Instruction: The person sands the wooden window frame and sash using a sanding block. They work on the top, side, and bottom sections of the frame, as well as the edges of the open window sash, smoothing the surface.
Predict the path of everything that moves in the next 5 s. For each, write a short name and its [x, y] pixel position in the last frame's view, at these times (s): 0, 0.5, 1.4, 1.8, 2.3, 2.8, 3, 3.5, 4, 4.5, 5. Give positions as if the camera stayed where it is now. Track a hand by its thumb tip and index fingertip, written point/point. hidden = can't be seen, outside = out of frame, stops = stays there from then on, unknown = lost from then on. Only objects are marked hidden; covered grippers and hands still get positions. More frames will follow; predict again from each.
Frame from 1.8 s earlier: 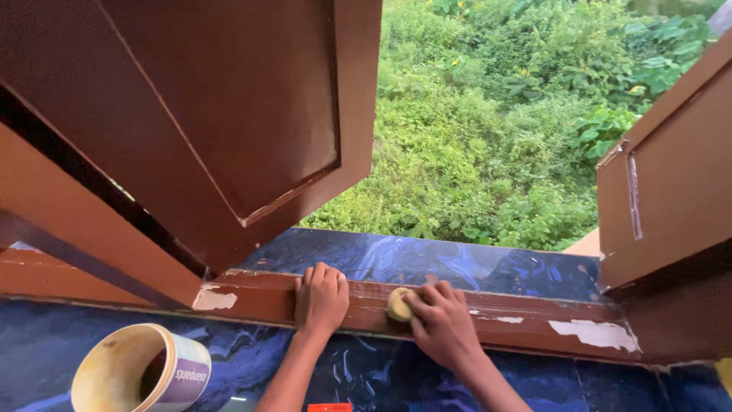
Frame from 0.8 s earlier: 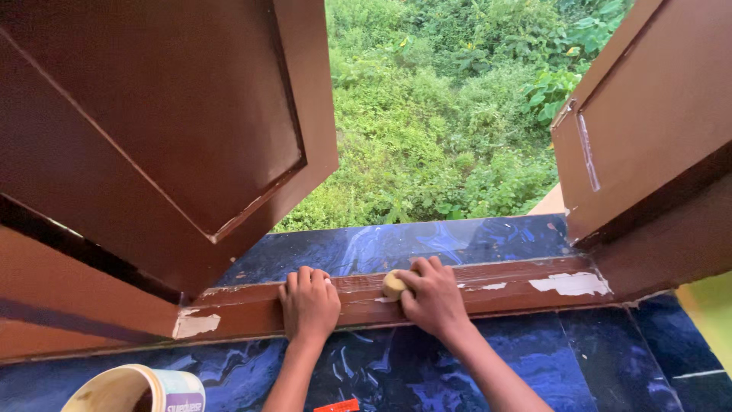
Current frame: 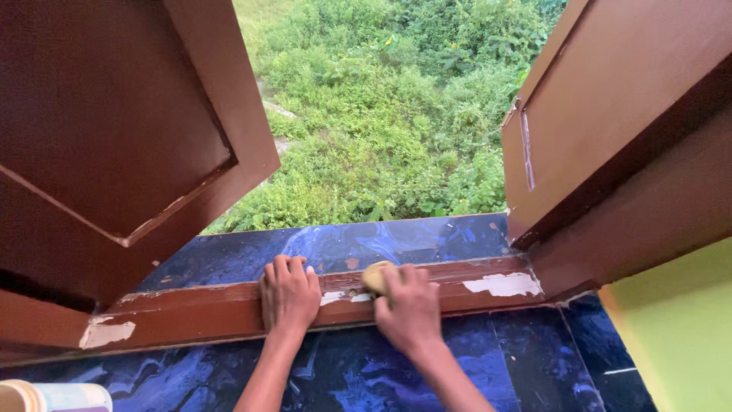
yellow sanding sponge: [377, 277] [492, 271] [391, 268] [273, 293] [319, 277] [393, 273] [395, 266] [466, 256] [402, 266] [477, 266] [311, 276]
left hand: [305, 270]/[298, 263] [313, 271]/[307, 267] [253, 278]/[242, 265] [249, 276]/[242, 266] [248, 273]/[242, 270] [256, 273]/[250, 272] [269, 270]/[260, 266] [298, 264]/[286, 256] [303, 269]/[291, 264] [280, 271]/[270, 262] [262, 267]/[259, 261]
right hand: [389, 297]/[393, 269] [487, 288]/[495, 266] [386, 283]/[402, 260] [287, 314]/[286, 280] [319, 296]/[332, 272] [397, 281]/[395, 268] [398, 277]/[400, 262] [469, 262]/[466, 256] [412, 281]/[410, 262] [465, 282]/[480, 255] [318, 301]/[318, 268]

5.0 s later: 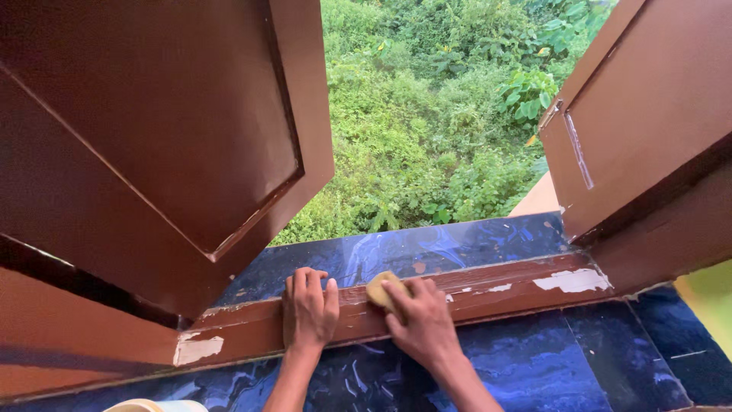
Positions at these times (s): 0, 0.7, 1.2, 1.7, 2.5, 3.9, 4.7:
yellow sanding sponge: [383, 290] [352, 303] [396, 289] [463, 279] [384, 302] [359, 313] [405, 301]
left hand: [333, 282]/[325, 276] [326, 285]/[325, 285] [328, 285]/[324, 290] [332, 285]/[327, 292] [331, 292]/[326, 301] [328, 303]/[324, 307] [325, 301]/[321, 307]
right hand: [393, 314]/[391, 280] [365, 329]/[360, 295] [393, 315]/[403, 282] [468, 303]/[468, 272] [388, 329]/[389, 293] [363, 339]/[370, 306] [406, 321]/[415, 291]

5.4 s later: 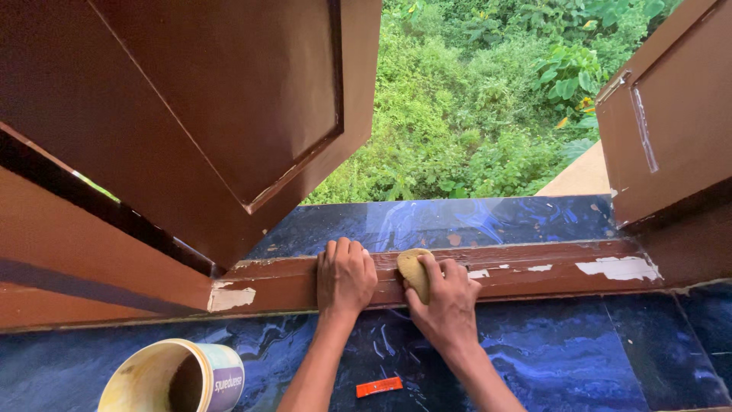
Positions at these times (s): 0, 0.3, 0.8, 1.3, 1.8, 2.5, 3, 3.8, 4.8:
yellow sanding sponge: [414, 269] [470, 259] [405, 269] [432, 265] [458, 266] [399, 275] [455, 276] [451, 269] [443, 265]
left hand: [366, 250]/[361, 257] [365, 249]/[360, 257] [365, 250]/[360, 258] [365, 251]/[360, 261] [364, 251]/[359, 260] [363, 255]/[358, 260] [320, 267]/[313, 262] [311, 284]/[296, 255] [273, 278]/[264, 256]
right hand: [412, 288]/[426, 256] [464, 275]/[479, 246] [412, 290]/[415, 255] [431, 286]/[443, 253] [470, 287]/[466, 254] [405, 300]/[410, 263] [448, 297]/[465, 262] [443, 290]/[463, 257] [442, 287]/[453, 252]

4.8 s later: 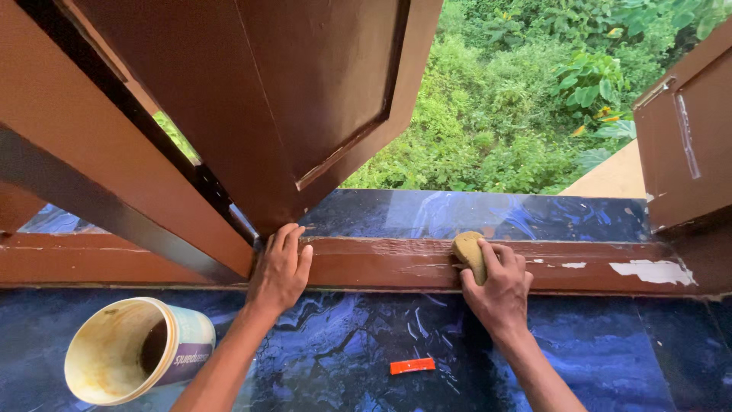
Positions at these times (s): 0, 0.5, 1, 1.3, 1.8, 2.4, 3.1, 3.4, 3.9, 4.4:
yellow sanding sponge: [470, 252] [388, 252] [409, 250] [410, 250] [410, 249] [378, 247] [383, 252] [418, 249] [388, 253] [462, 253]
brown wooden window sash: [295, 78] [295, 78] [267, 83] [261, 82] [253, 82] stops
left hand: [311, 249]/[302, 229] [296, 250]/[281, 223] [306, 253]/[276, 212] [311, 251]/[274, 207] [310, 239]/[276, 205] [298, 234]/[291, 225] [296, 230]/[290, 228] [293, 229]/[290, 232] stops
right hand: [468, 272]/[481, 240] [392, 270]/[404, 237] [409, 266]/[417, 237] [410, 264]/[417, 236] [410, 262]/[417, 235] [389, 267]/[387, 234] [387, 272]/[402, 237] [423, 270]/[430, 235] [395, 272]/[408, 239] [454, 270]/[478, 244]

